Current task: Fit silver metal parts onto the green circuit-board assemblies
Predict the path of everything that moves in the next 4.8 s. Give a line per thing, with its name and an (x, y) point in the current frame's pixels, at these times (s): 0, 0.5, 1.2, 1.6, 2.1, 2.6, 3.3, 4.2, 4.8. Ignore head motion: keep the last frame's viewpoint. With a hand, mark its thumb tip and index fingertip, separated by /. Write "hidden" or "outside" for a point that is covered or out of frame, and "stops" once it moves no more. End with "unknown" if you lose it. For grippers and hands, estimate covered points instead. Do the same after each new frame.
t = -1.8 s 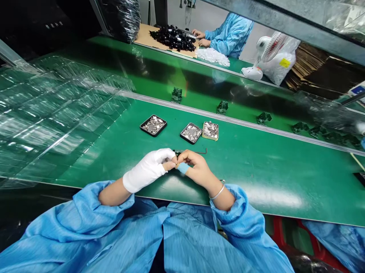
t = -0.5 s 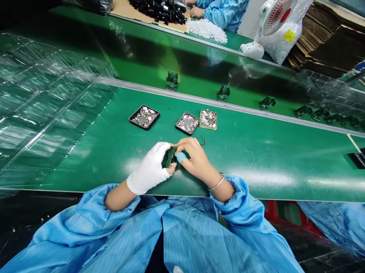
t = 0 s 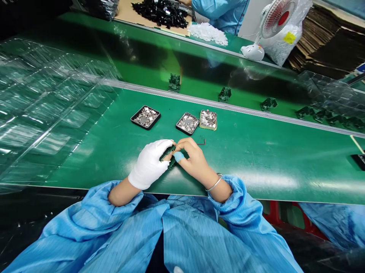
green plastic assembly: (169, 155) (176, 154) (174, 155) (173, 155) (169, 154) (170, 155) (169, 156) (173, 157) (169, 157)
left hand: (171, 152)/(175, 145) (179, 157)/(178, 144) (168, 147)/(166, 137) (175, 162)/(174, 142) (173, 157)/(171, 144) (172, 157)/(171, 145) (173, 159)/(172, 144) (171, 164)/(169, 145) (168, 164)/(166, 149)
right hand: (178, 153)/(175, 153) (185, 151)/(179, 149) (188, 121)/(186, 123) (190, 127)/(186, 129) (181, 149)/(175, 151) (186, 154)/(176, 152) (182, 153)/(174, 150) (189, 145)/(184, 144) (190, 156)/(182, 157)

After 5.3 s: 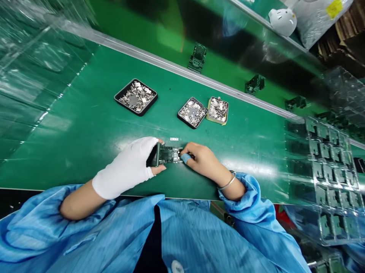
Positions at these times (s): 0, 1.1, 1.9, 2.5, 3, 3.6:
green plastic assembly: (168, 155) (161, 155) (162, 164) (167, 158) (168, 158) (168, 162)
small silver metal strip: (175, 139) (175, 139) (172, 151) hidden hidden hidden
left hand: (165, 163)/(163, 146) (160, 162)/(162, 139) (165, 154)/(163, 151) (162, 146)/(167, 141) (166, 147)/(170, 144) (171, 146)/(171, 144)
right hand: (187, 157)/(181, 157) (174, 159)/(170, 155) (177, 148)/(170, 143) (175, 149)/(169, 149) (177, 150)/(171, 148) (177, 152)/(173, 150)

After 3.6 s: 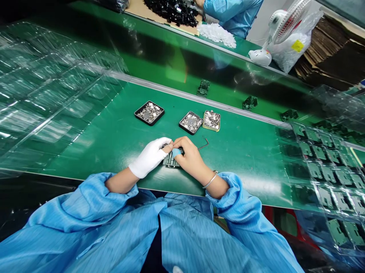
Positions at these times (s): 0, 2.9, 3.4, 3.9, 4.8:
green plastic assembly: hidden hidden hidden (128, 77) (171, 150)
clear plastic compartment tray: (51, 99) outside (119, 26) (215, 61) (223, 63)
right hand: (177, 152)/(175, 150) (87, 95)/(85, 98) (168, 41)/(169, 46) (221, 76)/(221, 70) (174, 160)/(172, 140)

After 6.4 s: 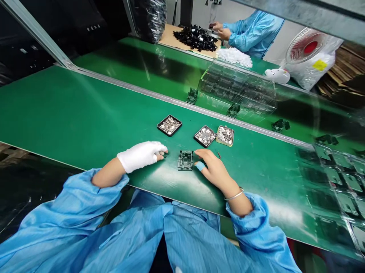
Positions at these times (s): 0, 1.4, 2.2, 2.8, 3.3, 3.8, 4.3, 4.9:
green plastic assembly: (185, 160) (185, 160) (185, 160) (184, 166) (185, 165) (187, 165) (186, 168) (183, 168)
left hand: (162, 153)/(166, 151) (184, 171)/(179, 167) (186, 164)/(187, 150) (189, 170)/(188, 157) (187, 169)/(190, 156) (187, 163)/(189, 156) (185, 164)/(187, 157) (183, 160)/(183, 158)
right hand: (196, 163)/(192, 153) (178, 168)/(182, 167) (200, 159)/(198, 161) (195, 165)/(191, 166) (196, 164)/(193, 165) (197, 167)/(192, 164) (195, 167)/(186, 160) (190, 162)/(182, 157)

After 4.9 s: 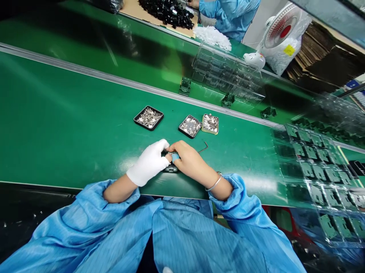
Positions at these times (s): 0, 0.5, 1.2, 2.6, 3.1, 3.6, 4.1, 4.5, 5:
green plastic assembly: (171, 163) (172, 162) (172, 162) (171, 161) (171, 165) (171, 160) (174, 153) (172, 159) (173, 160)
left hand: (169, 155)/(169, 153) (166, 147)/(167, 145) (163, 143)/(166, 144) (173, 164)/(174, 150) (171, 159)/(173, 155) (171, 153)/(172, 144) (173, 162)/(170, 148) (167, 167)/(168, 150) (168, 167)/(170, 152)
right hand: (178, 155)/(168, 152) (193, 123)/(191, 125) (187, 130)/(182, 130) (183, 158)/(178, 157) (182, 159)/(176, 159) (186, 155)/(180, 155) (198, 152)/(191, 151) (192, 160)/(184, 159) (191, 161)/(185, 161)

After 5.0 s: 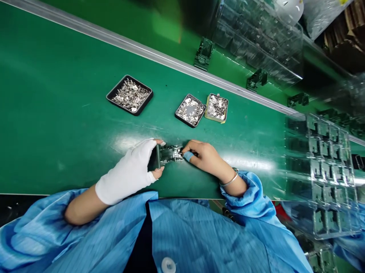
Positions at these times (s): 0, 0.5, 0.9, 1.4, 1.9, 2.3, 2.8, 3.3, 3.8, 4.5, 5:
green plastic assembly: (168, 155) (168, 153) (166, 155) (169, 157) (172, 162) (172, 162) (172, 157) (171, 158) (172, 159) (172, 159) (177, 143)
left hand: (161, 164)/(164, 145) (164, 162)/(164, 143) (167, 162)/(165, 134) (170, 163)/(168, 140) (163, 149)/(164, 142) (167, 150)/(166, 151) (169, 150)/(175, 144) (170, 150)/(175, 145) (169, 149)/(175, 146) (171, 146)/(171, 132) (166, 161)/(163, 139)
right hand: (190, 155)/(182, 155) (189, 148)/(185, 146) (176, 165)/(171, 162) (225, 105)/(219, 100) (198, 128)/(190, 126) (180, 150)/(176, 153) (180, 149)/(175, 150) (179, 151)/(175, 152) (180, 153)/(175, 153) (176, 148)/(176, 144) (168, 158)/(170, 133)

